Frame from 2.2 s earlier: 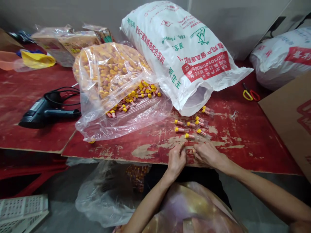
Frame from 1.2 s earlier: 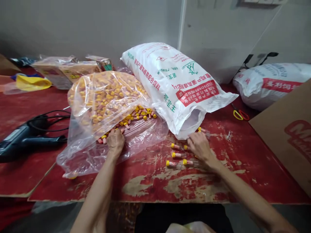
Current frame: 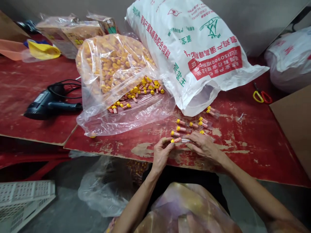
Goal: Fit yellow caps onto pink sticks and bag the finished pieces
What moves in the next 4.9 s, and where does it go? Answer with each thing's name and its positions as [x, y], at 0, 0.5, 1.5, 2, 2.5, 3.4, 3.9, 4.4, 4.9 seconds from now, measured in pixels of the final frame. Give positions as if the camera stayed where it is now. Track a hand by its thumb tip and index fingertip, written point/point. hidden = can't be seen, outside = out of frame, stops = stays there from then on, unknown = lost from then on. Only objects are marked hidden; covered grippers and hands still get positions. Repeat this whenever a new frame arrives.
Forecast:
pink stick with yellow cap: [176, 140] [180, 145] [181, 152] [176, 139] stops
pink stick with yellow cap: hidden hidden hidden hidden [166, 141] [174, 146] [177, 151] [180, 151] [182, 154]
left hand: [175, 143]/[173, 140] [178, 148]/[175, 143] [134, 120]/[138, 117] [128, 106]/[129, 106] [164, 141]/[162, 137] [173, 148]/[169, 146] [176, 153]/[173, 148] [179, 153]/[175, 150] [181, 155]/[183, 153]
right hand: [188, 143]/[183, 138] [190, 146]/[192, 139] [180, 151]/[180, 154] [184, 134]/[181, 130] [202, 95]/[203, 90] [186, 154]/[181, 147] [195, 151]/[197, 139] [193, 151]/[195, 149] [187, 159]/[183, 154]

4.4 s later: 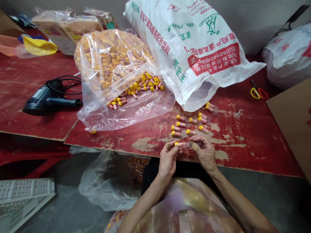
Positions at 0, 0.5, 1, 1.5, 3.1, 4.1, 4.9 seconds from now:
pink stick with yellow cap: [191, 132] [191, 132] [191, 132] [191, 132] [182, 145] [170, 152] hidden
pink stick with yellow cap: [176, 133] [176, 133] [176, 133] [176, 133] [176, 133] [188, 144] [164, 148]
pink stick with yellow cap: [180, 144] [182, 147] [187, 149] hidden hidden [165, 151] hidden
left hand: [179, 146]/[175, 143] [181, 148]/[183, 146] [187, 150]/[190, 148] [174, 141]/[175, 137] [172, 145]/[175, 144] [173, 145]/[170, 143] [168, 147]/[168, 142]
right hand: [193, 143]/[194, 141] [187, 152]/[183, 146] [189, 152]/[184, 150] [201, 152]/[192, 148] [183, 148]/[181, 146] [188, 144]/[189, 145] [175, 130]/[177, 129]

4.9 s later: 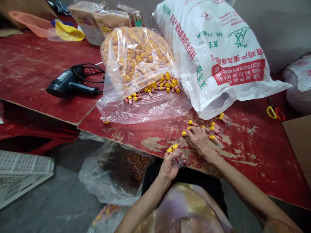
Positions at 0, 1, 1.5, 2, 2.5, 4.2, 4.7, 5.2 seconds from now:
pink stick with yellow cap: [193, 123] [193, 123] [193, 123] [193, 123] [193, 123] [153, 147] hidden hidden
pink stick with yellow cap: [190, 129] [190, 129] [197, 140] [189, 140] [176, 141] hidden hidden hidden
pink stick with yellow cap: [186, 134] [181, 149] [182, 151] hidden hidden hidden hidden hidden
left hand: [181, 151]/[179, 146] [176, 146]/[177, 144] [175, 147]/[178, 146] [171, 145]/[174, 142] unknown
right hand: [187, 135]/[188, 134] [186, 151]/[182, 147] [196, 139]/[198, 142] [193, 141]/[191, 143] [178, 146]/[180, 144] [152, 155]/[149, 147] unknown

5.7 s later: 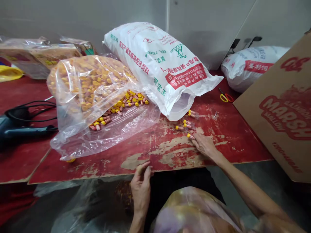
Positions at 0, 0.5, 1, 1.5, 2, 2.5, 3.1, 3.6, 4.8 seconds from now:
pink stick with yellow cap: [187, 122] [187, 122] [187, 122] [187, 122] [187, 122] [187, 122] [187, 122] [185, 120] [173, 151]
pink stick with yellow cap: [187, 126] [187, 126] [187, 126] [187, 126] [186, 126] [190, 139] [175, 147] hidden hidden
pink stick with yellow cap: [179, 128] [179, 128] [178, 128] [175, 140] [170, 156] [172, 156] hidden hidden hidden
pink stick with yellow cap: [191, 137] [185, 144] [170, 157] [173, 156] hidden hidden hidden hidden hidden
left hand: [150, 167]/[149, 163] [175, 153]/[176, 155] [170, 152]/[167, 149] [174, 151]/[172, 148] [167, 150]/[171, 149] [171, 151]/[171, 149] [171, 149]/[171, 149] [169, 151]/[170, 151] [163, 151]/[165, 148]
right hand: [193, 140]/[192, 138] [185, 144]/[188, 146] [180, 129]/[181, 128] [184, 142]/[186, 143] [185, 131]/[184, 128] [189, 137]/[193, 140] [176, 149]/[173, 148] [186, 123]/[187, 121] [181, 134]/[180, 133]

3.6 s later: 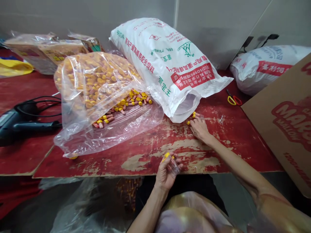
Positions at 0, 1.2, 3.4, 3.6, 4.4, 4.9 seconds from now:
pink stick with yellow cap: [190, 123] [176, 156] hidden hidden hidden hidden
left hand: [172, 156]/[172, 155] [166, 155]/[167, 152] [107, 203]/[109, 205] [83, 201]/[84, 198] [111, 120]/[109, 120] [150, 134]/[145, 133]
right hand: [191, 126]/[192, 124] [185, 138]/[184, 136] unknown

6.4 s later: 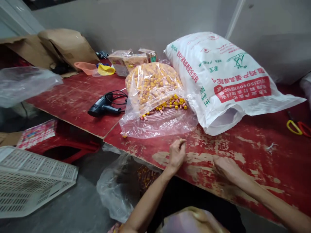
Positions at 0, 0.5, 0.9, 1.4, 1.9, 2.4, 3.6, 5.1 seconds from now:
pink stick with yellow cap: [204, 152] [202, 141] stops
pink stick with yellow cap: hidden hidden [166, 116] [196, 157] [194, 155] [192, 156] [211, 163] [188, 139]
left hand: [183, 143]/[188, 141] [164, 107]/[162, 108] [167, 115]/[165, 115] [198, 155]/[196, 153] [194, 154]/[194, 152] [192, 155]/[193, 152] [207, 167]/[212, 162] [188, 138]/[183, 137]
right hand: [216, 166]/[219, 171] [210, 138]/[207, 135] [221, 113]/[220, 110] unknown

